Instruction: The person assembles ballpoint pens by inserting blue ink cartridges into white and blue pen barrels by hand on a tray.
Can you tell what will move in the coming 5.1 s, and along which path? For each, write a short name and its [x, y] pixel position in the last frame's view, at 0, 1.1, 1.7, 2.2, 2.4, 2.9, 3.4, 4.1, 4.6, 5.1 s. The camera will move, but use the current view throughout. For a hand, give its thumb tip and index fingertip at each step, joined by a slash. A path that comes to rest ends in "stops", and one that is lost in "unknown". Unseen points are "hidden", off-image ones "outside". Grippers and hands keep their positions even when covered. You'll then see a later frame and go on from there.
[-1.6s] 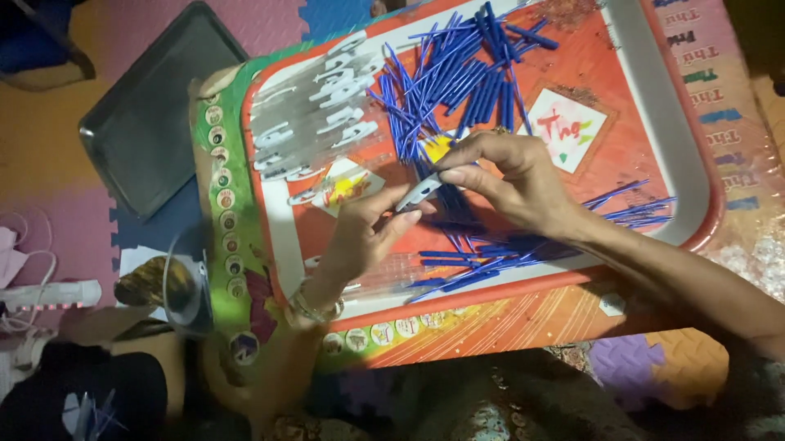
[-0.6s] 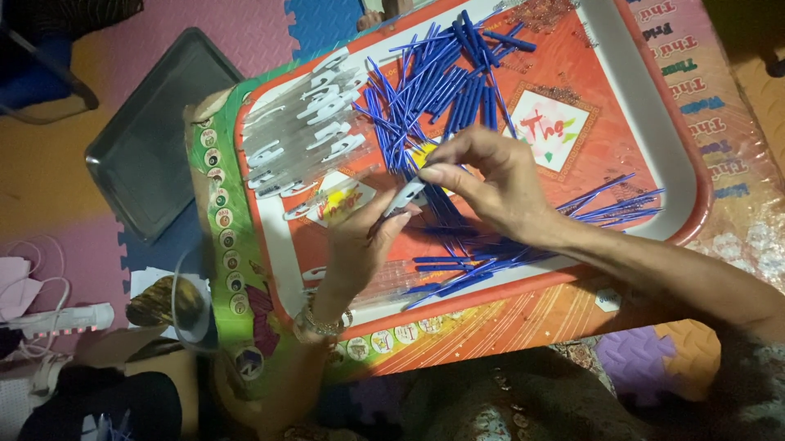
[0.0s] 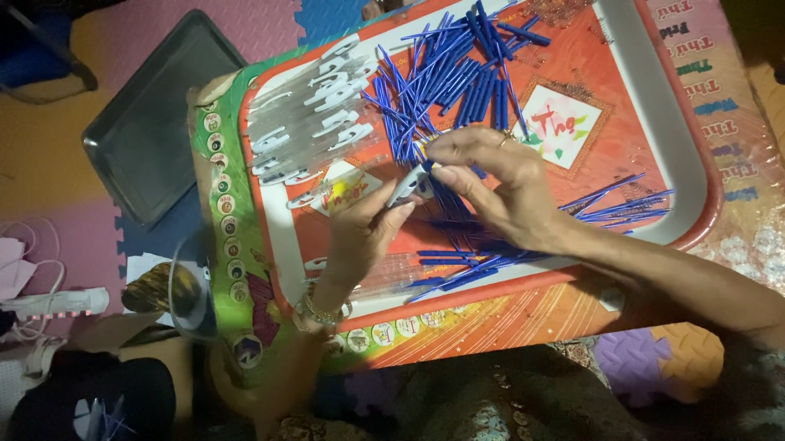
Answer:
clear pen with white clip and blue plunger: [400, 197] [402, 205] [408, 205] [413, 193] [413, 179] [417, 185] [422, 189] [416, 184] [300, 173] hidden
left hand: [409, 206]/[405, 180] [417, 212]/[414, 187] [410, 215]/[417, 204] [422, 201]/[420, 193] [416, 195]/[422, 178] [423, 196]/[427, 176] [429, 200]/[433, 179] [425, 193]/[430, 170] [301, 208]/[310, 214] [165, 286]/[158, 281]
right hand: [433, 174]/[428, 160] [434, 180]/[438, 172] [432, 181]/[431, 176] [436, 171]/[441, 165] [444, 159]/[435, 146] [447, 160]/[443, 150] [454, 170]/[456, 157] [453, 170]/[445, 148] [477, 163]/[468, 146] [562, 126]/[561, 127]

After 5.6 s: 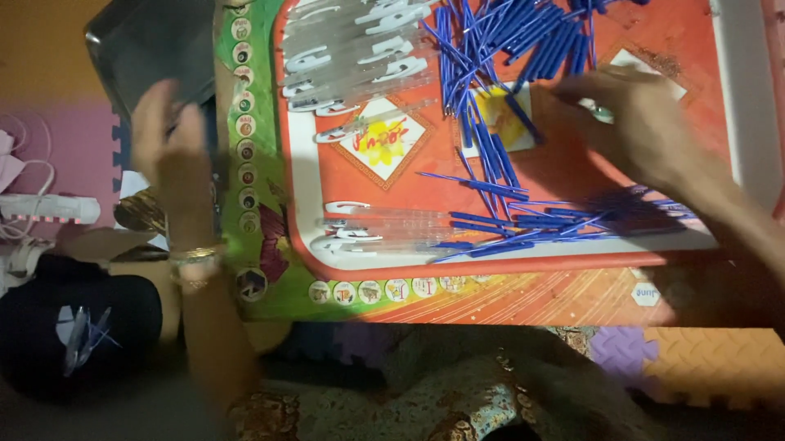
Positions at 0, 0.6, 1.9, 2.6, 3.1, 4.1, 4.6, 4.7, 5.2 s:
thin blue ink cartridge: hidden hidden [648, 15] [705, 69] [655, 116] [656, 88] [643, 103] [647, 100] [663, 87]
clear pen barrel with white clip: [365, 124] [365, 124] [365, 124] [365, 124] [365, 124] [365, 124] [365, 124] [365, 124] [376, 109]
left hand: [188, 113]/[176, 82] [480, 181]/[487, 170] [509, 153]/[515, 119] [502, 104]/[510, 87] [504, 109]/[510, 92] [529, 126]/[532, 109] [538, 122]/[536, 111] [528, 119]/[531, 99] [410, 119]/[404, 105]
right hand: [552, 103]/[547, 90] [499, 90]/[529, 64] [655, 49]/[674, 52] [580, 106]/[604, 89] [560, 122]/[574, 108] [568, 117]/[547, 120] [582, 107]/[553, 112] [583, 103]/[555, 110] [601, 82]/[578, 98]

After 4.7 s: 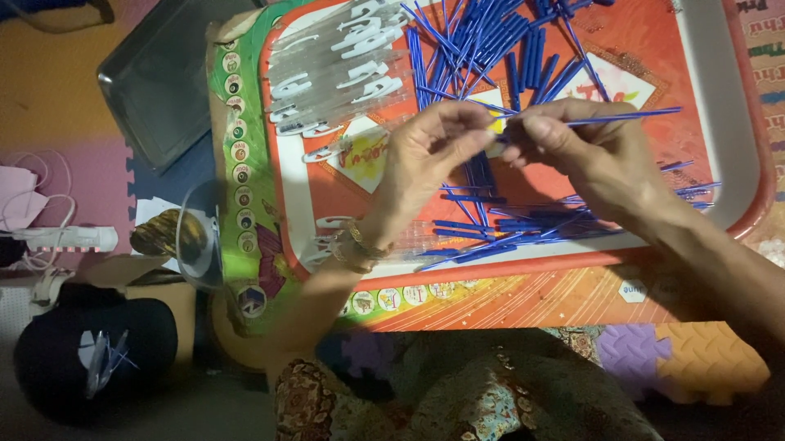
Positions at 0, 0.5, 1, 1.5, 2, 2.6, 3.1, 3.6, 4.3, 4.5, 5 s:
thin blue ink cartridge: [591, 120] [607, 106] [595, 146] [590, 153] [591, 135] [654, 86] [505, 88] hidden hidden hidden hidden
clear pen barrel with white clip: [353, 140] [353, 137] [396, 108] [419, 115] [433, 121] [477, 128] [440, 148] [443, 133] [443, 147] [446, 160] [447, 162]
blue pen plunger: hidden hidden hidden hidden hidden hidden hidden hidden [534, 121] [533, 101] [517, 120]
left hand: [485, 143]/[485, 125] [385, 145]/[377, 133] [356, 98]/[356, 75] [382, 107]/[383, 89] [397, 114]/[407, 105] [440, 160]/[437, 164] [471, 152]/[465, 133] [466, 154]/[460, 128] [449, 151]/[466, 121] [476, 167]/[482, 138] [481, 171]/[484, 138]
right hand: [531, 127]/[510, 133] [548, 105]/[532, 120] [524, 139]/[515, 130] [515, 142]/[509, 135] [502, 139]/[499, 128] [520, 106]/[517, 100] [438, 143]/[461, 140] [507, 133]/[502, 106] [515, 149]/[517, 126] [538, 86]/[520, 94] [512, 122]/[515, 109]

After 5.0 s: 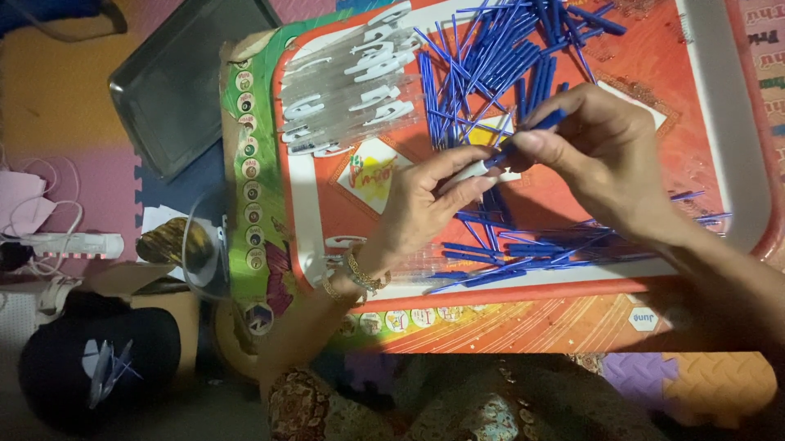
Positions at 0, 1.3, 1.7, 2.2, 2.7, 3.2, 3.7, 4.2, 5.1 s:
blue pen plunger: [525, 138] [519, 155] [505, 153] [497, 164] [501, 147] [505, 147] [517, 134] [534, 121] [514, 144]
left hand: [489, 187]/[491, 155] [492, 189]/[496, 153] [493, 188]/[488, 157] [492, 191]/[490, 164] [481, 186]/[486, 158] [478, 192]/[483, 155] [477, 186]/[488, 145] [467, 178]/[484, 152] [470, 183]/[475, 151]
right hand: [520, 141]/[523, 128] [505, 166]/[526, 149] [501, 171]/[518, 140] [500, 170]/[504, 153] [510, 146]/[518, 120] [514, 139]/[515, 136] [553, 95]/[563, 105] [558, 105]/[562, 102] [511, 144]/[512, 123]

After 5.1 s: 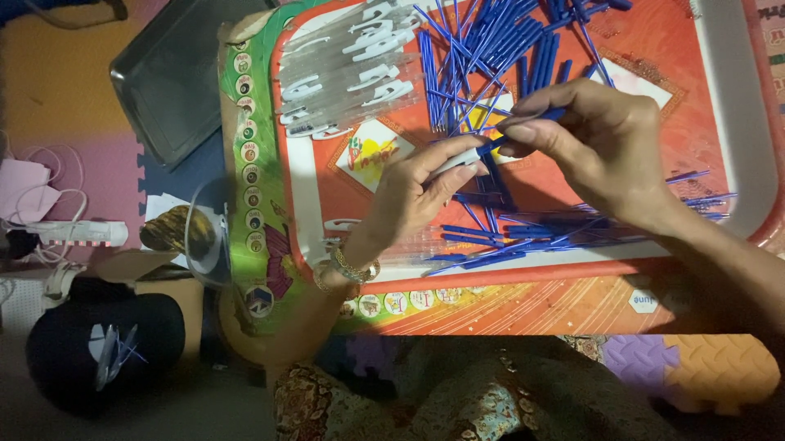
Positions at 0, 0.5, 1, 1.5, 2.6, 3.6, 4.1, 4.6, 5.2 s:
clear pen barrel with white clip: [445, 168] [447, 167] [451, 171] [447, 169] [65, 180] [386, 188] [248, 156] [169, 255] hidden
blue pen plunger: [520, 131] [513, 132] [511, 142] [507, 141] [4, 148] [399, 162] hidden hidden hidden
left hand: [474, 171]/[479, 139] [474, 174]/[481, 136] [477, 179]/[484, 142] [473, 179]/[480, 143] [85, 192]/[12, 162] [380, 191]/[411, 191] [267, 176]/[279, 178] [171, 254]/[157, 242] [349, 123]/[352, 103]
right hand: [516, 131]/[518, 109] [520, 138]/[516, 110] [509, 150]/[513, 130] [509, 146]/[509, 123] [643, 82]/[613, 75] [421, 188]/[400, 154] [462, 158]/[442, 105] unknown

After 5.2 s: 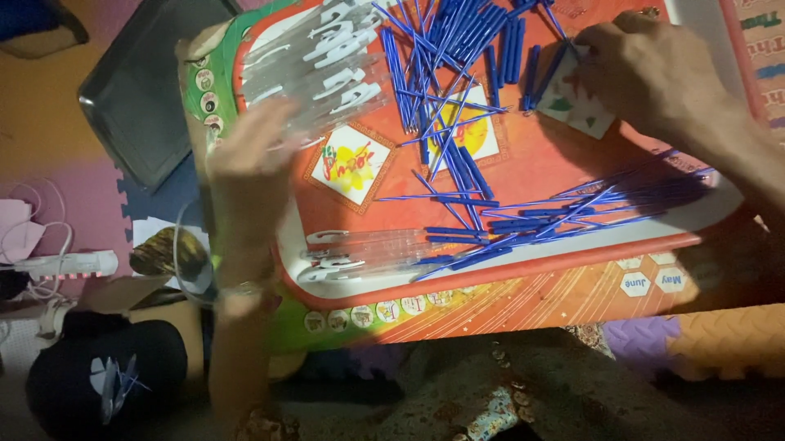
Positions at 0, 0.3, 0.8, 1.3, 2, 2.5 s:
thin blue ink cartridge: [562, 32] [581, 46] [602, 120] [596, 17] [532, 94] [619, 40]
left hand: [294, 128]/[294, 107] [478, 103]/[487, 69] [535, 161]/[536, 146] [501, 159]/[509, 132] [500, 134]/[499, 95] [468, 103]/[478, 89]
right hand: [592, 69]/[598, 57] [611, 81]/[603, 50] [571, 151]/[562, 132] [596, 36]/[614, 38] [532, 117]/[529, 115] [603, 44]/[613, 47]

